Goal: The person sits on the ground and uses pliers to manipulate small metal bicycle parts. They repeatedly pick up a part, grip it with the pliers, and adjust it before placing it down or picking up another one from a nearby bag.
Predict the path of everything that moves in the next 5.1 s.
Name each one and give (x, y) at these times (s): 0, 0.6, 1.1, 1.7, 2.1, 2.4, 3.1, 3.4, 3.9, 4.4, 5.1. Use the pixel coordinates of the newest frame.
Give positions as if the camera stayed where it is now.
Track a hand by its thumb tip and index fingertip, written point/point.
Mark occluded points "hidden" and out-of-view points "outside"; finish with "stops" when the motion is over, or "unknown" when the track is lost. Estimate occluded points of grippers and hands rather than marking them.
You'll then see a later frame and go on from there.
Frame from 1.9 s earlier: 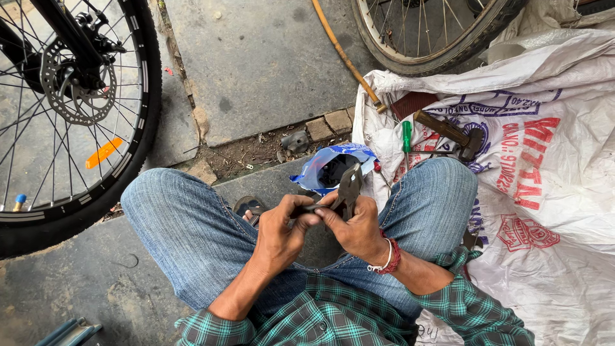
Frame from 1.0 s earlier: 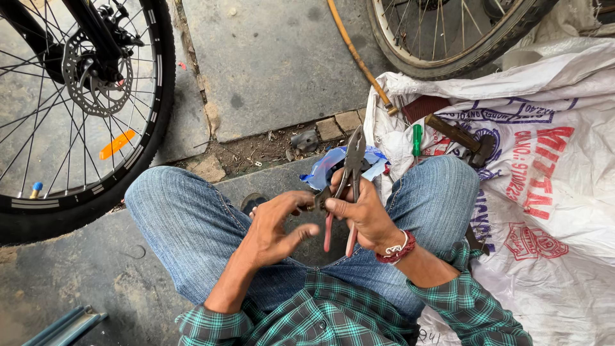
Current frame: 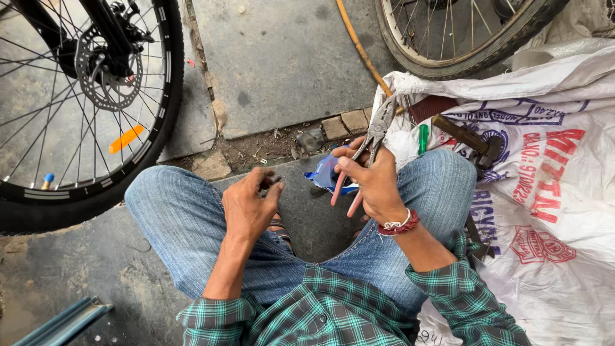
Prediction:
pliers with pink handles: (370, 149) (375, 156) (403, 150) (387, 148) (380, 149) (446, 155) (446, 164) (443, 163) (431, 167) (394, 170) (375, 174)
blue plastic parts bag: (329, 175) (329, 175) (329, 175) (329, 175) (329, 175) (329, 175) (337, 165) (329, 171) (335, 172) (347, 170) (347, 170)
small metal valve stem: (338, 161) (349, 159) (369, 147) (359, 154) (348, 158) (418, 149) (423, 161) (418, 159) (409, 163) (382, 169) (346, 178)
small dark nut: (274, 179) (265, 113) stops
left hand: (280, 184)/(271, 173) (345, 167)/(342, 161) (285, 143)/(290, 135) (286, 136)/(283, 135) (321, 149)/(326, 144) (317, 143)/(317, 142) (337, 164)/(335, 166) (337, 170)/(336, 169) (347, 173)/(349, 167) (339, 177)/(343, 172) (342, 174)/(342, 176)
right hand: (344, 160)/(353, 147) (349, 171)/(359, 164) (382, 153)/(385, 150) (362, 160)/(366, 153) (356, 159)/(356, 156) (421, 161)/(425, 152) (429, 170)/(434, 160) (425, 169)/(430, 159) (418, 166)/(418, 160) (374, 176)/(379, 168) (352, 182)/(358, 177)

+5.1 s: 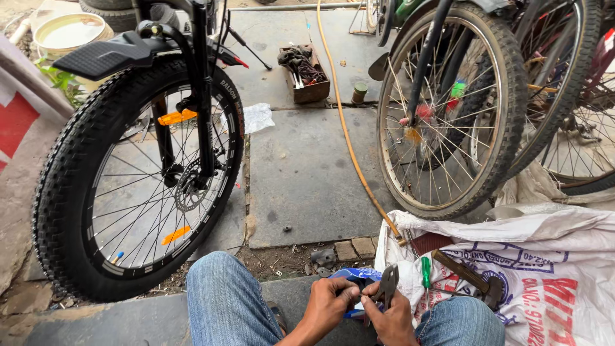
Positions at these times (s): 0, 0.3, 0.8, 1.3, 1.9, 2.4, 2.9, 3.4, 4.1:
pliers with pink handles: (385, 293) (383, 295) (366, 314) (387, 298) (382, 305) (390, 296) (385, 301) (385, 305) (390, 305)
small metal valve stem: (359, 293) (357, 292) (359, 297) (360, 301) (356, 303) (361, 297) (359, 302) stops
left hand: (356, 289)/(357, 290) (352, 283)/(351, 300) (354, 291)/(351, 311) (359, 301)/(359, 303) (352, 287)/(351, 311) (357, 294)/(358, 289) (352, 291)/(352, 312) (354, 296)/(352, 314) (354, 294)/(357, 312)

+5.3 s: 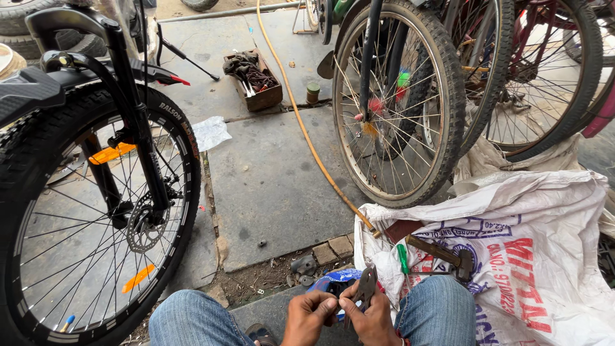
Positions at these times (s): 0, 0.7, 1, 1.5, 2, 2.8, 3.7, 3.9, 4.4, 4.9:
pliers with pink handles: (364, 292) (355, 307) (359, 287) (353, 304) (350, 318) (398, 310) (446, 304) (447, 303) (441, 301) (435, 296)
left hand: (333, 299)/(335, 303) (334, 296)/(337, 309) (331, 308)/(335, 292) (338, 313)/(336, 286) (336, 327)/(346, 315) (343, 305)/(342, 302) (368, 304)/(362, 297) (371, 324)/(367, 318) (358, 289)/(344, 278) (349, 284)/(343, 279)
right hand: (343, 301)/(350, 295) (341, 304)/(345, 299) (340, 301)/(346, 292) (341, 307)/(348, 299) (357, 322)/(355, 312) (396, 320)/(400, 296) (423, 297)/(438, 299) (423, 297)/(437, 300) (420, 296)/(432, 298) (414, 289)/(424, 294)

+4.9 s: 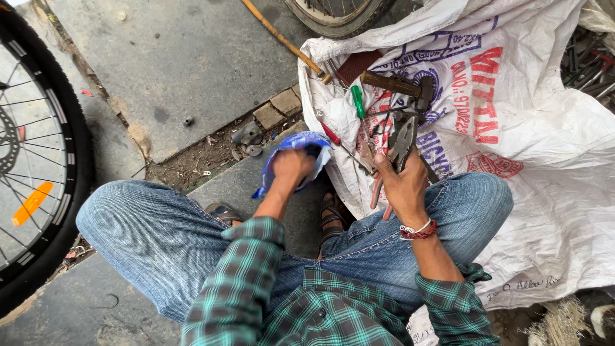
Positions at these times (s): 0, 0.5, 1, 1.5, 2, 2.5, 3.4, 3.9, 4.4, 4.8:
pliers with pink handles: (399, 157) (357, 160) (331, 165) (331, 158) (290, 172) (294, 172) (296, 176) (301, 174) (305, 189) (302, 185)
blue plastic parts bag: (293, 160) (292, 177) stops
dark rubber tube patch: hidden (269, 153) (251, 167) (226, 152) (231, 161) (235, 162) (246, 169) (252, 175) hidden hidden
brass valve stem: hidden (291, 176) (288, 162) (280, 160) (271, 158) (275, 165) (283, 157) hidden hidden hidden
left hand: (309, 158)/(302, 155) (267, 158)/(262, 155) (253, 179)/(252, 139) (229, 145)/(226, 137) (237, 162)/(233, 154) (246, 162)/(242, 155) (266, 172)/(259, 166) (272, 181)/(256, 156) (292, 176)/(273, 182) (289, 167)/(271, 177)
right hand: (377, 155)/(388, 156) (333, 168)/(344, 163) (317, 159)/(319, 149) (324, 194)/(309, 155) (324, 198)/(308, 149) (325, 199)/(307, 151) (314, 198)/(314, 160) (332, 197)/(322, 167) (331, 201)/(315, 174) (328, 202)/(313, 173)

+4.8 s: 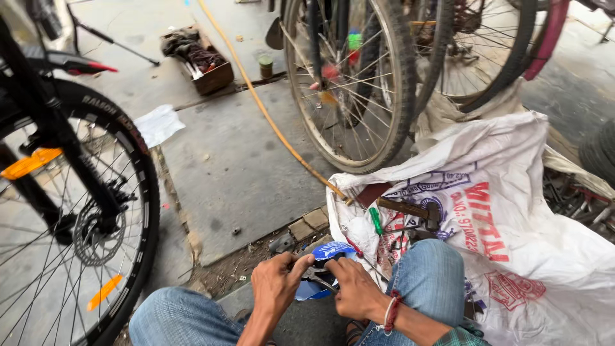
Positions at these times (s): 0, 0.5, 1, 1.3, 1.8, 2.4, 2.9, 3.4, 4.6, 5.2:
pliers with pink handles: (321, 278) (320, 280) (310, 262) (304, 261) (306, 260) (299, 266) (302, 268) (314, 299) (281, 274) (382, 207)
dark rubber tube patch: hidden hidden (283, 274) (276, 274) (276, 270) (273, 274) (274, 282) (144, 255) (229, 280) (229, 280)
brass valve stem: hidden hidden hidden hidden hidden hidden (270, 260) (137, 251) (199, 234) hidden
left hand: (312, 256)/(297, 266) (308, 255)/(292, 271) (293, 240)/(285, 259) (279, 233)/(278, 254) (281, 241)/(277, 255) (278, 243)/(284, 250) (260, 241)/(267, 251) (109, 250)/(126, 249) (182, 230)/(192, 223) (301, 246)/(294, 243)
right hand: (344, 295)/(331, 267) (344, 296)/(331, 270) (343, 276)/(331, 254) (332, 267)/(325, 251) (336, 266)/(329, 251) (339, 239)/(324, 234) (338, 272)/(317, 261) (326, 322)/(315, 295) (301, 312)/(274, 271) (382, 233)/(376, 197)

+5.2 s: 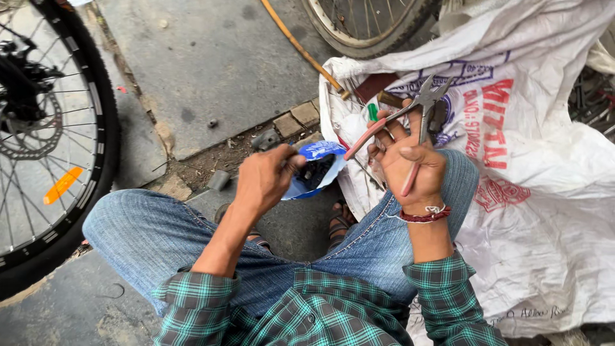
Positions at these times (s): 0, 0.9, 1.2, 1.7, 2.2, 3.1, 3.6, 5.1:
pliers with pink handles: (413, 117) (425, 136) (398, 123) (340, 186) (282, 185) (279, 194) stops
blue plastic parts bag: (313, 170) (311, 170) (311, 171) (310, 182) stops
rubber patch with valve stem: hidden hidden hidden (242, 154) (243, 159) (247, 174) (253, 173) (246, 171)
left hand: (302, 159)/(294, 153) (332, 151)/(328, 146) (326, 164)/(327, 161) (233, 147)/(241, 151) (235, 157)/(239, 140) (249, 161)/(263, 156) (250, 155)/(265, 156) (221, 143)/(221, 112)
right hand: (408, 152)/(406, 102) (426, 156)/(420, 113) (395, 140)/(390, 107) (331, 190)/(322, 161) (304, 224)/(284, 190) (302, 234)/(283, 192) (300, 233)/(284, 211) (309, 214)/(299, 201)

